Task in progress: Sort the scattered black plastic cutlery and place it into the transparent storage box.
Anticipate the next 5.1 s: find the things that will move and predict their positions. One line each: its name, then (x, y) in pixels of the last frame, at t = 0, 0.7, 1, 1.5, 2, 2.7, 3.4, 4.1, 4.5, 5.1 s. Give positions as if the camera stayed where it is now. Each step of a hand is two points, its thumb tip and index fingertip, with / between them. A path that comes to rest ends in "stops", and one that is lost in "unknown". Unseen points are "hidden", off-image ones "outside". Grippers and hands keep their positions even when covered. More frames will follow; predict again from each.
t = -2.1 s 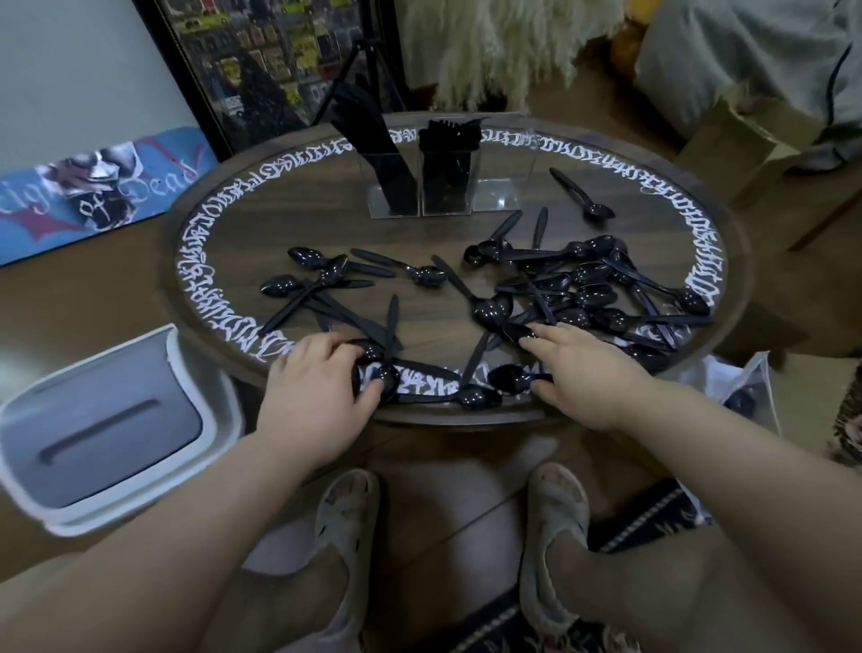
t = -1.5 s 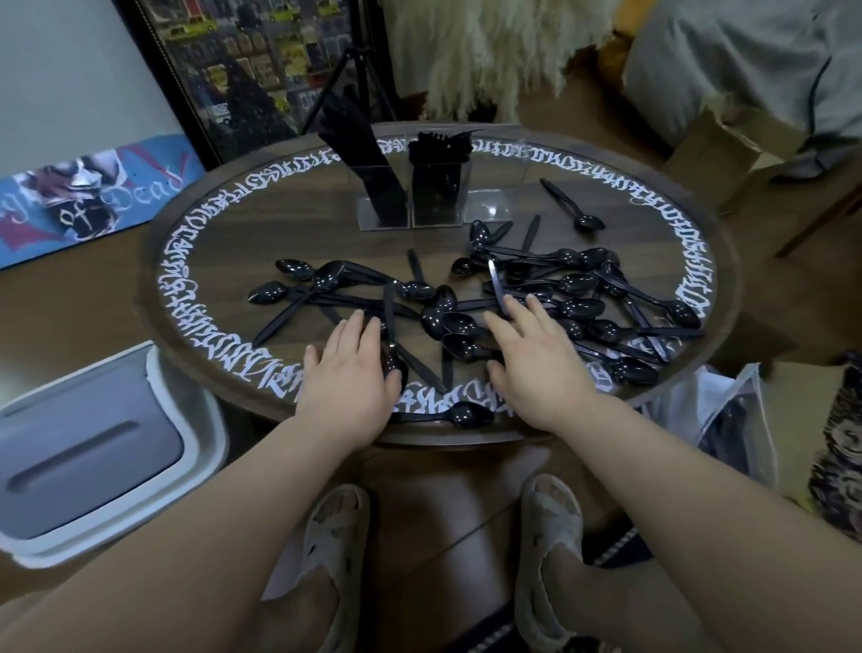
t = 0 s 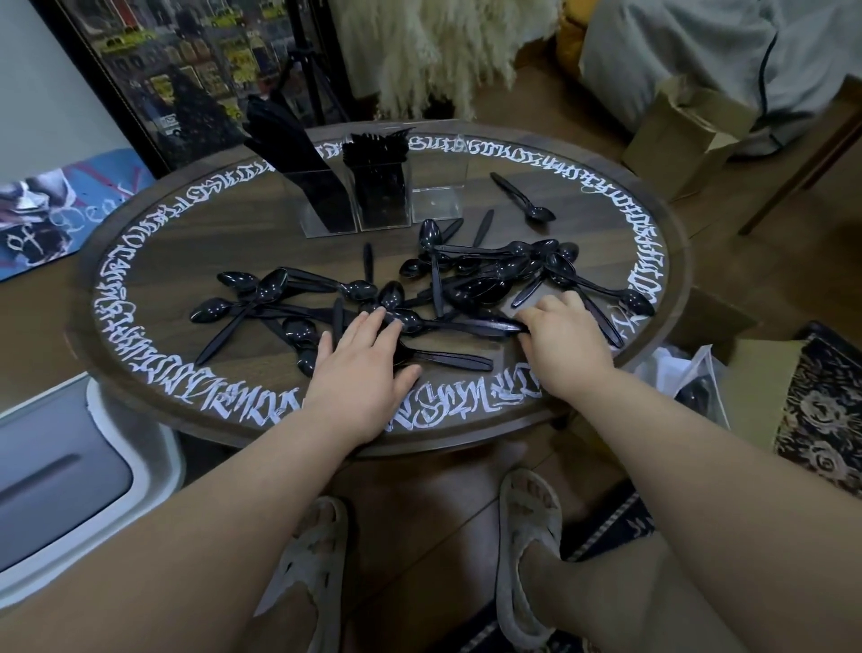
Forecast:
small stack of black plastic spoons: hidden (407, 316) (385, 292) (304, 294) (297, 275) (325, 277) (361, 296) (367, 291) (365, 295) (390, 272)
left hand: (416, 358)/(395, 310) (396, 331)/(381, 298) (370, 306)/(379, 319) (298, 305)/(309, 316) (312, 275)/(325, 295) (312, 280)/(316, 306) (349, 293)/(357, 333) (357, 297)/(363, 344) (375, 319)/(352, 345) (366, 291)/(363, 312)
right hand: (525, 325)/(519, 314) (444, 321)/(429, 315) (387, 327)/(384, 333) (403, 303)/(398, 308) (366, 314)/(385, 312) (435, 292)/(401, 278) (373, 294)/(385, 283) (373, 281)/(373, 264) (380, 263)/(365, 249) (422, 249)/(401, 237)

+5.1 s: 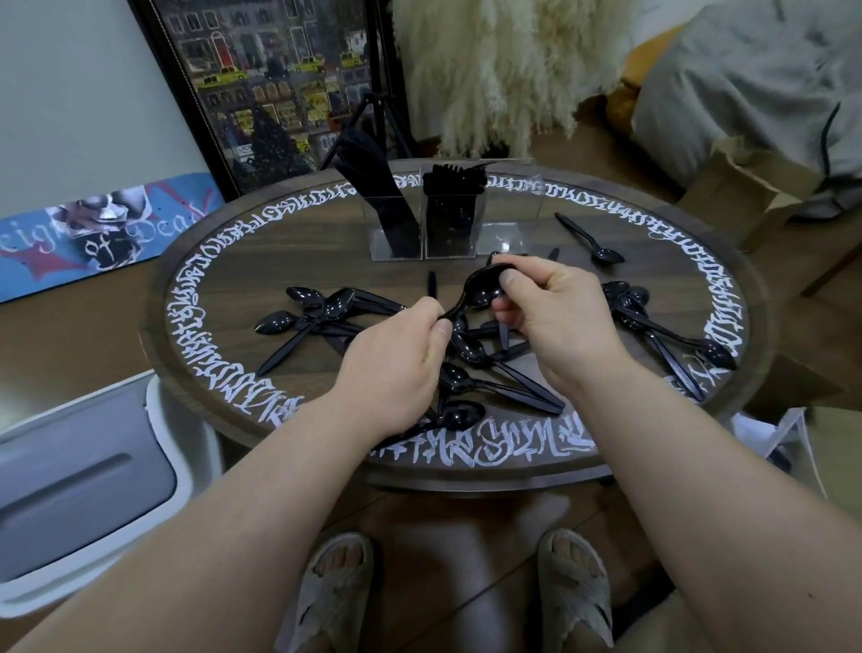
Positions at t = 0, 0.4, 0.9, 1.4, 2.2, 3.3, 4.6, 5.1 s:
small stack of black plastic spoons: (465, 299) (580, 176) (529, 200) (518, 206) stops
small stack of black plastic spoons: hidden hidden hidden hidden (569, 288) (480, 290) (487, 271) (482, 278)
left hand: (447, 315)/(440, 336) (475, 273)/(476, 215) (495, 237)/(503, 183) (550, 277)/(558, 230) (512, 322)/(509, 298) (432, 306)/(442, 298) (382, 251)/(401, 245) (397, 295)/(424, 282)
right hand: (504, 278)/(486, 263) (636, 155)/(626, 133) (552, 175)/(539, 158) (606, 237)/(613, 202) (575, 303)/(565, 292) (504, 294)/(490, 276) (510, 254)/(506, 264) (506, 259)/(500, 270)

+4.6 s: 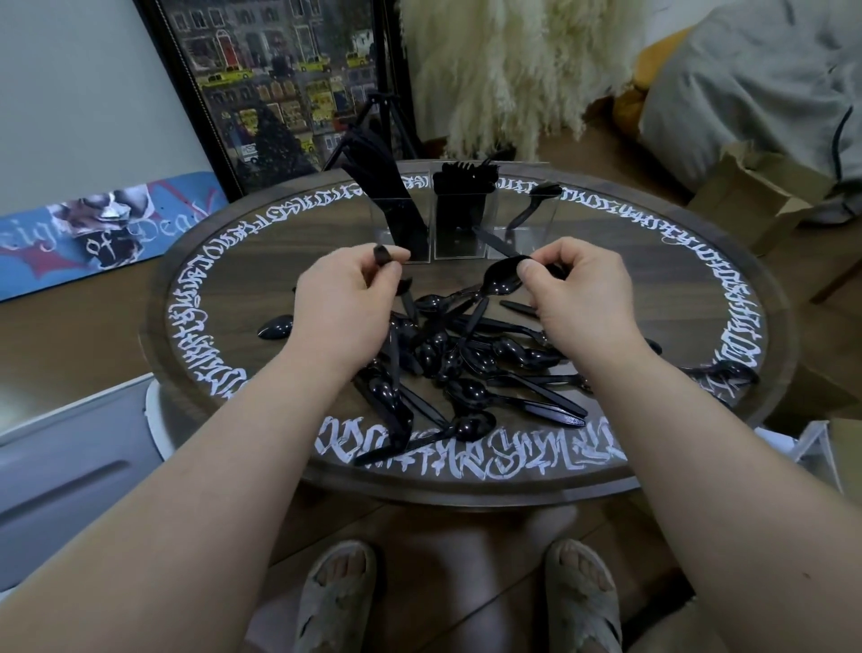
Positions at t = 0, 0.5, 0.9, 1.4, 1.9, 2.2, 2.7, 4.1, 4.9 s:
small stack of black plastic spoons: (501, 276) (496, 283) (469, 283) (538, 272) (498, 266) (481, 281) (469, 283) (502, 270) (522, 170)
left hand: (392, 255)/(412, 248) (407, 300)/(434, 287) (395, 299)/(441, 279) (405, 274)/(413, 267) (388, 256)/(402, 249) (398, 272)/(422, 270) (441, 290)/(448, 322) (468, 287)/(482, 265) (510, 192)/(507, 139)
right hand: (525, 258)/(521, 269) (520, 264)/(514, 275) (510, 260)/(508, 275) (527, 281)/(522, 240) (521, 232)/(516, 261) (501, 269)/(487, 268) (488, 270)/(514, 272) (540, 258)/(532, 240) (545, 152)/(530, 153)

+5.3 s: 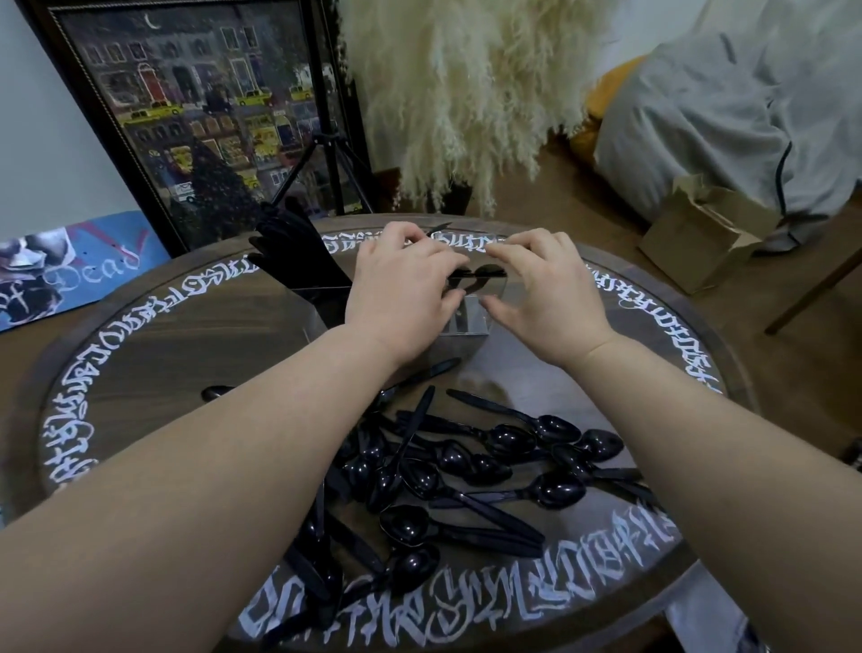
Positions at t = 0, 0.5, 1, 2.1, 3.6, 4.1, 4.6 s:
small stack of black plastic spoons: (471, 279) (470, 282) (452, 287) stops
bunch of black plastic spoons: hidden hidden hidden (558, 393) (467, 396) (451, 419) (430, 417)
left hand: (462, 286)/(463, 255) (447, 283)/(458, 266) (518, 428)/(518, 387) (448, 369)/(438, 363) (336, 432)/(348, 431) (406, 470)/(396, 524) (339, 410)/(325, 463)
right hand: (484, 294)/(489, 248) (506, 283)/(501, 272) (629, 431)/(620, 374) (563, 410)/(561, 418) (460, 399)/(478, 419) (455, 401)/(469, 424) (445, 420)/(438, 448)

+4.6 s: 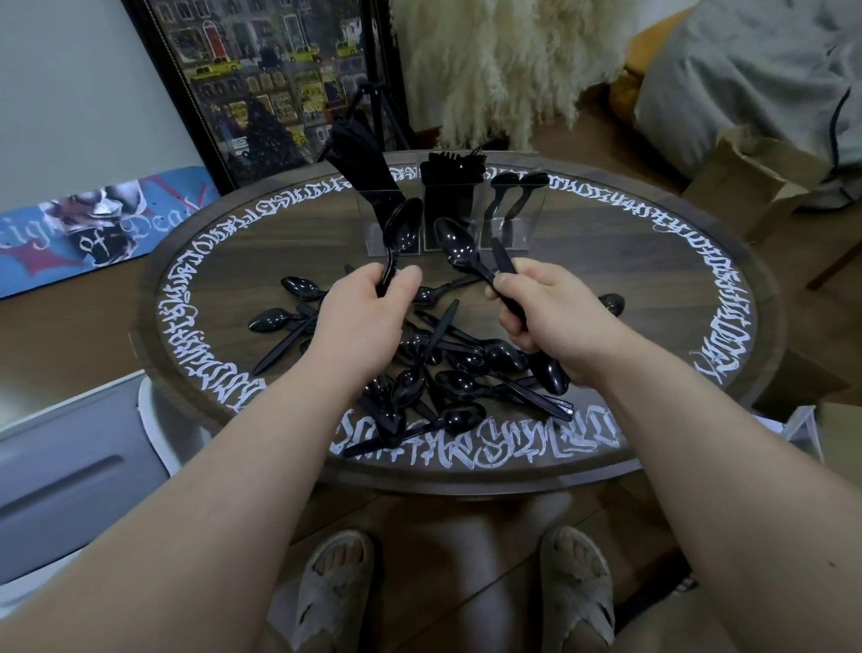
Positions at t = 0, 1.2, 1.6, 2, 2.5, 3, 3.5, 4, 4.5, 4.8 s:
bunch of black plastic spoons: (485, 273) (462, 296) (465, 289) (436, 267) (422, 251) (414, 268) (464, 296) (467, 290) (470, 294) (466, 300)
left hand: (411, 263)/(399, 306) (421, 282)/(444, 315) (470, 304)/(479, 329) (436, 284)/(440, 308) (421, 282)/(419, 294) (414, 277)/(402, 302) (438, 307)/(455, 343) (456, 301)/(446, 334) (454, 302)/(451, 337) (447, 297)/(422, 346)
right hand: (497, 278)/(491, 298) (502, 255)/(498, 251) (494, 254)/(493, 245) (502, 264)/(491, 256) (466, 310)/(457, 309) (488, 302)/(478, 301) (486, 279)/(480, 254) (484, 273)/(496, 260) (492, 273)/(465, 246) (491, 270)/(463, 257)

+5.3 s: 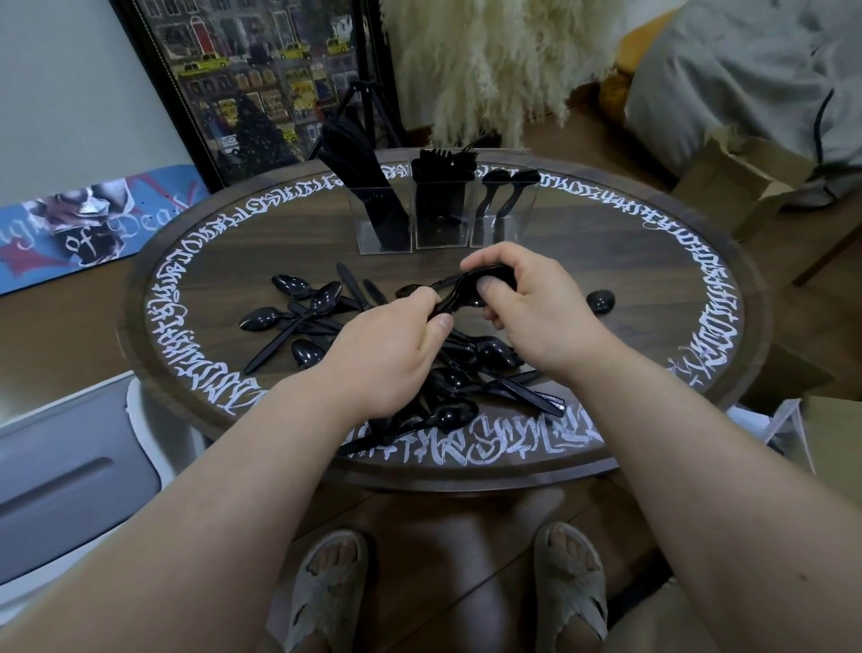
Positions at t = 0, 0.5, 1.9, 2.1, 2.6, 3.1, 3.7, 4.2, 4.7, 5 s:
bunch of black plastic spoons: (461, 292) (479, 273) (520, 174) (519, 174) (520, 173) (523, 180) stops
black plastic spoon: (598, 304) (598, 304) (598, 304) (598, 304) (598, 304) (598, 304) (581, 330) (600, 313) (506, 382) (485, 408)
black plastic spoon: hidden hidden (551, 369) (551, 369) (551, 369) (551, 369) (554, 358) (552, 277) (465, 316) (430, 316)
left hand: (450, 310)/(437, 327) (460, 296)/(479, 268) (484, 209)/(496, 167) (480, 210)/(494, 167) (474, 213)/(495, 164) (504, 279)/(516, 227) (551, 353)/(537, 346) (541, 281)/(532, 281) (449, 319)/(441, 332) (411, 319)/(414, 315)
right hand: (483, 275)/(458, 263) (500, 263)/(490, 243) (534, 161)/(529, 138) (520, 155)/(521, 136) (535, 149)/(522, 140) (621, 242)/(602, 206) (601, 318)/(588, 292) (639, 305)/(625, 301) (523, 389)/(526, 372) (492, 413)/(504, 377)

